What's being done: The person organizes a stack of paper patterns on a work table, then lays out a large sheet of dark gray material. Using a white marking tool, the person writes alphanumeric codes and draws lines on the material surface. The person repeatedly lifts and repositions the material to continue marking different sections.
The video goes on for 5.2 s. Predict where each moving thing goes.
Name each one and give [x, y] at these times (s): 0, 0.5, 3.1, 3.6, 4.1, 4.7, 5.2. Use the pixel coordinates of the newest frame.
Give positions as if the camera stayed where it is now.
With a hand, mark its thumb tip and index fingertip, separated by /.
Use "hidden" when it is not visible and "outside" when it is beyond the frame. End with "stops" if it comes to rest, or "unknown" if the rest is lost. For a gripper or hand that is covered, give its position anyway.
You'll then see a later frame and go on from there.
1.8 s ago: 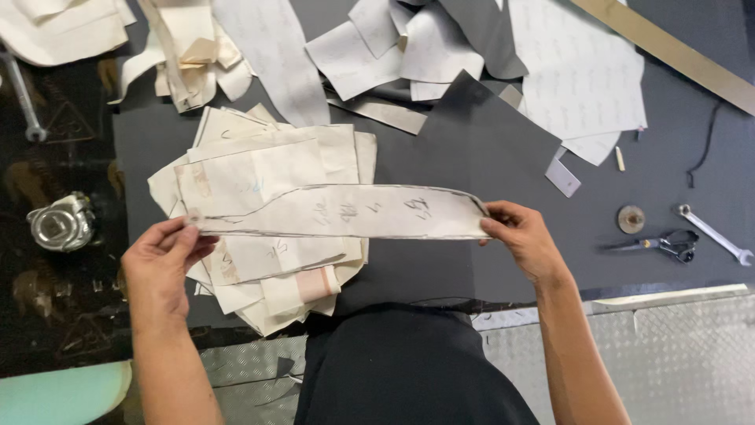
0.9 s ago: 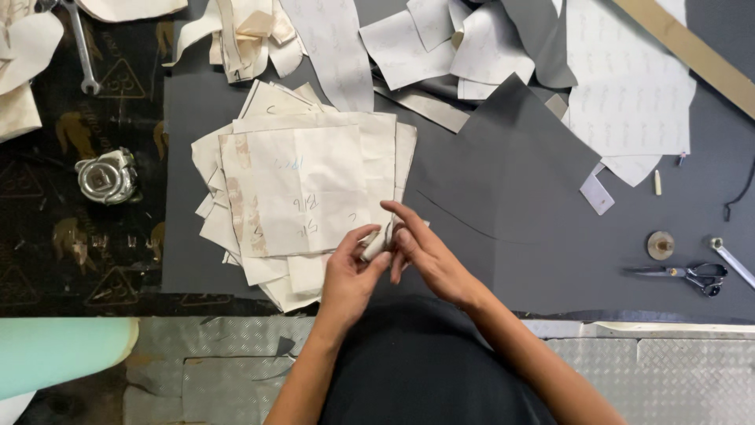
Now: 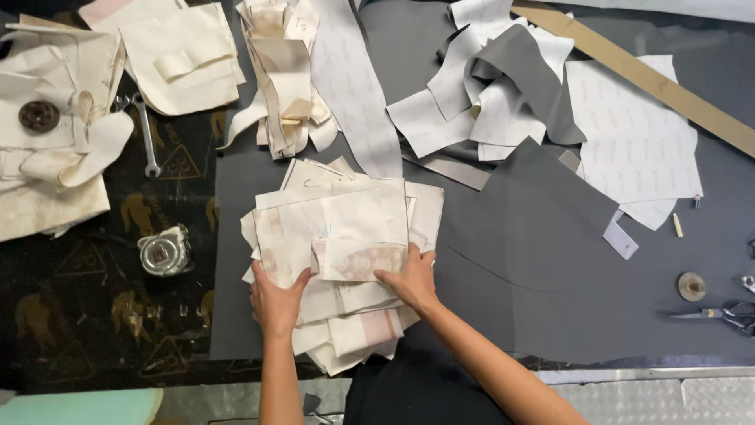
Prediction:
stack of cream paper patterns: [342, 254] [342, 257] hidden hidden [648, 209] stops
long curved dark gray material piece: [528, 77] [528, 77] hidden hidden outside [696, 263] [667, 264]
left hand: [310, 276]/[253, 263] [312, 273]/[248, 245] [515, 205]/[512, 183] [628, 209]/[621, 182] [689, 274]/[648, 240] [542, 261]/[510, 224] [522, 243]/[510, 219]
right hand: [377, 273]/[415, 240] [388, 281]/[431, 257] unknown

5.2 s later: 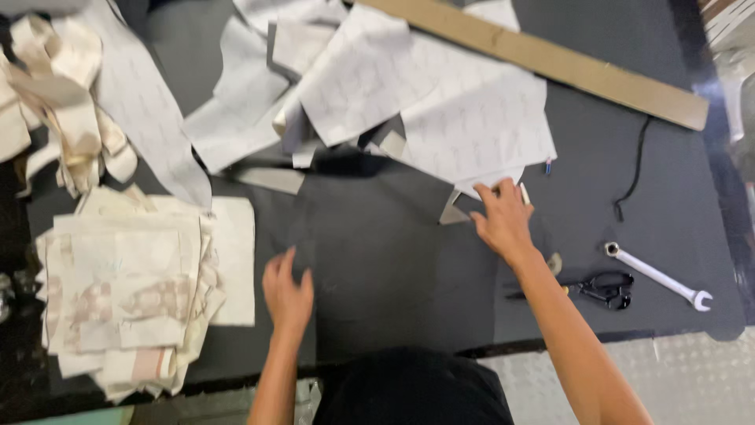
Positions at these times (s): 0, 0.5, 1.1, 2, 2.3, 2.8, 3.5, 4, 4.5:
squarish dark gray material piece: [383, 218] [377, 222] [310, 211] [386, 264] [442, 315] [383, 250] [368, 250] [368, 254] [383, 243]
left hand: [307, 271]/[291, 250] [324, 216]/[314, 211] [276, 191]/[273, 144] [335, 286]/[322, 251] [405, 271]/[417, 262] [333, 290]/[307, 261] [316, 302]/[306, 277] [345, 336]/[342, 324] [404, 277]/[419, 247]
right hand: [474, 223]/[476, 191] [442, 211]/[450, 191] [428, 225]/[407, 224] [452, 278]/[457, 255] [491, 282]/[448, 252] [478, 270]/[482, 248] [437, 277]/[440, 265] [445, 223]/[446, 214] [533, 214]/[540, 205]

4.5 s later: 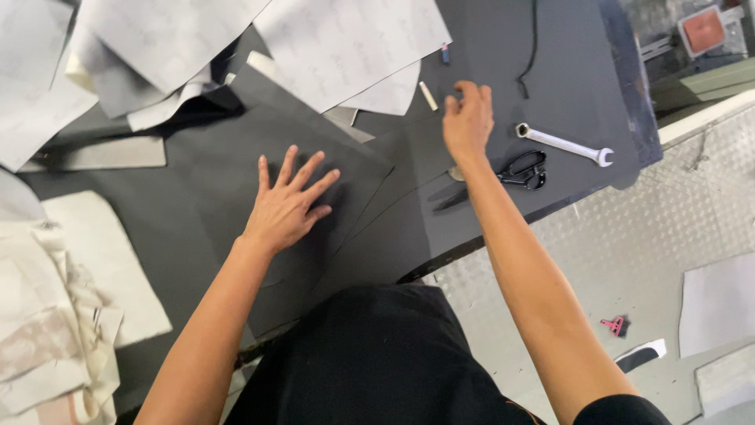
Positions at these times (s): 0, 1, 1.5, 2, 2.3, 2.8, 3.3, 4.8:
squarish dark gray material piece: [295, 177] [293, 197] [277, 207] stops
white marking chalk stick: [428, 96] [428, 96] [428, 96] [428, 96] [428, 96] [428, 96] [428, 96] [372, 203]
left hand: [327, 210]/[334, 172] [345, 188]/[330, 141] [343, 232]/[336, 183] [338, 227]/[333, 171] [342, 225]/[335, 168] [343, 231]/[335, 176] [345, 244]/[328, 188] [297, 280]/[279, 243]
right hand: [451, 99]/[457, 87] [396, 157]/[393, 138] [390, 177]/[380, 151] [370, 220]/[340, 193] [368, 218]/[341, 195] [363, 234]/[335, 204] [403, 186]/[418, 168] [376, 206]/[372, 197]

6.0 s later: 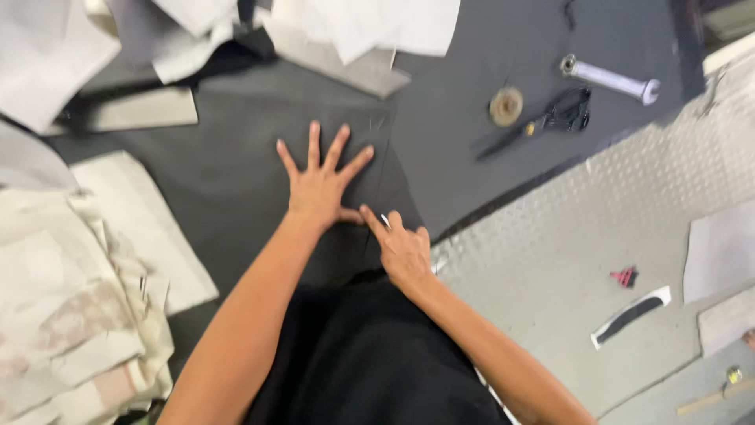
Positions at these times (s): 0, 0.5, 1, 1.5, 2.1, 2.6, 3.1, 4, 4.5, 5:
white marking chalk stick: [386, 221] [401, 168] [393, 192] [399, 170] [416, 156] [413, 156] [419, 139] [348, 151] [347, 149] [342, 142]
left hand: [359, 210]/[371, 136] [360, 215]/[370, 142] [366, 209]/[377, 133] [369, 199]/[381, 124] [372, 207]/[386, 130] [375, 197]/[387, 118] [374, 198]/[382, 113] [361, 180]/[316, 143] stops
right hand: [385, 217]/[361, 183] [397, 199]/[381, 164] [393, 194]/[369, 162] [394, 194]/[373, 168] [415, 177]/[394, 142] [413, 169]/[395, 128] [420, 158]/[404, 120] [351, 161]/[344, 156] [349, 165]/[345, 164] [339, 151]/[340, 150]

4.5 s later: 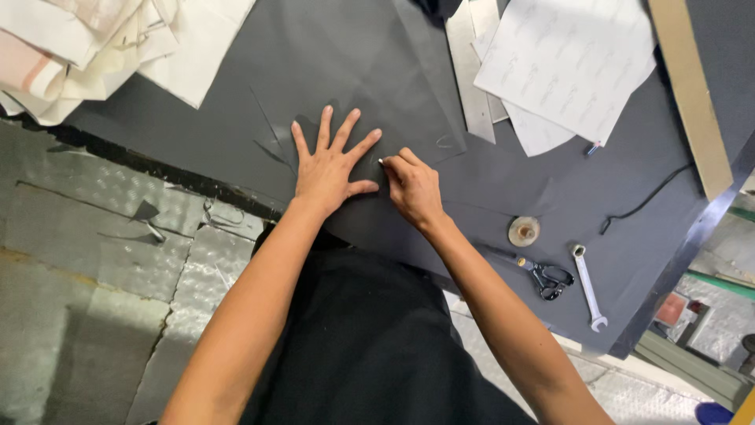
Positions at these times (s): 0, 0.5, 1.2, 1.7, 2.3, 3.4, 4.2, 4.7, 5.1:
white marking chalk stick: [382, 162] [386, 154] [402, 146] [390, 202] [383, 170] [393, 165] [382, 189] [322, 199] [321, 203]
left hand: [373, 194]/[378, 133] [377, 190]/[380, 128] [377, 188]/[380, 128] [377, 187]/[382, 126] [372, 193]/[383, 128] [372, 190]/[383, 125] [318, 199]/[318, 151] [311, 222]/[314, 153] [309, 224]/[312, 154]
right hand: [386, 171]/[383, 167] [391, 154]/[392, 155] [404, 152]/[407, 152] [396, 207]/[396, 201] [393, 181]/[384, 170] [400, 173]/[396, 171] [391, 215]/[359, 189] [331, 219]/[312, 193] [331, 224]/[309, 201]

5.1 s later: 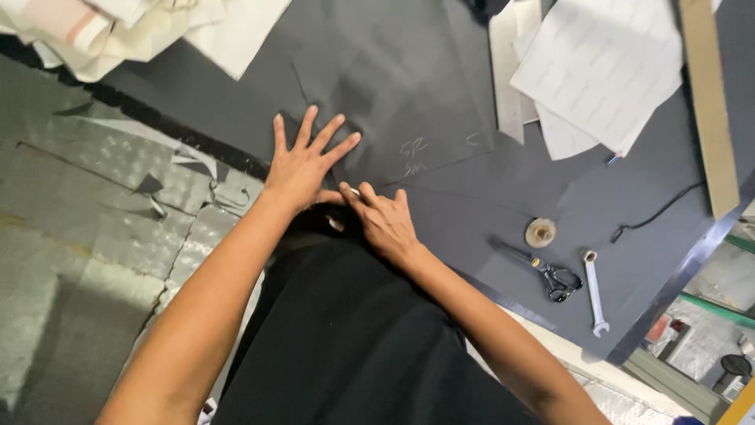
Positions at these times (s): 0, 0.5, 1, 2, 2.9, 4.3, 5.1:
squarish dark gray material piece: [389, 92] [389, 92] [389, 92] [394, 96] [407, 116] [469, 167] [496, 183]
white marking chalk stick: [355, 191] [354, 191] [349, 194] [495, 135] [506, 197] [596, 190] [525, 179]
left hand: [339, 210]/[355, 142] [342, 201]/[356, 144] [338, 204]/[352, 144] [328, 123]/[308, 96] [353, 95]/[331, 61] [437, 150]/[430, 141] outside
right hand: [361, 213]/[344, 188] [363, 197]/[363, 184] [362, 207]/[353, 197] [469, 144]/[477, 147] [484, 185]/[490, 189] [570, 211]/[574, 205] [520, 194]/[533, 163]

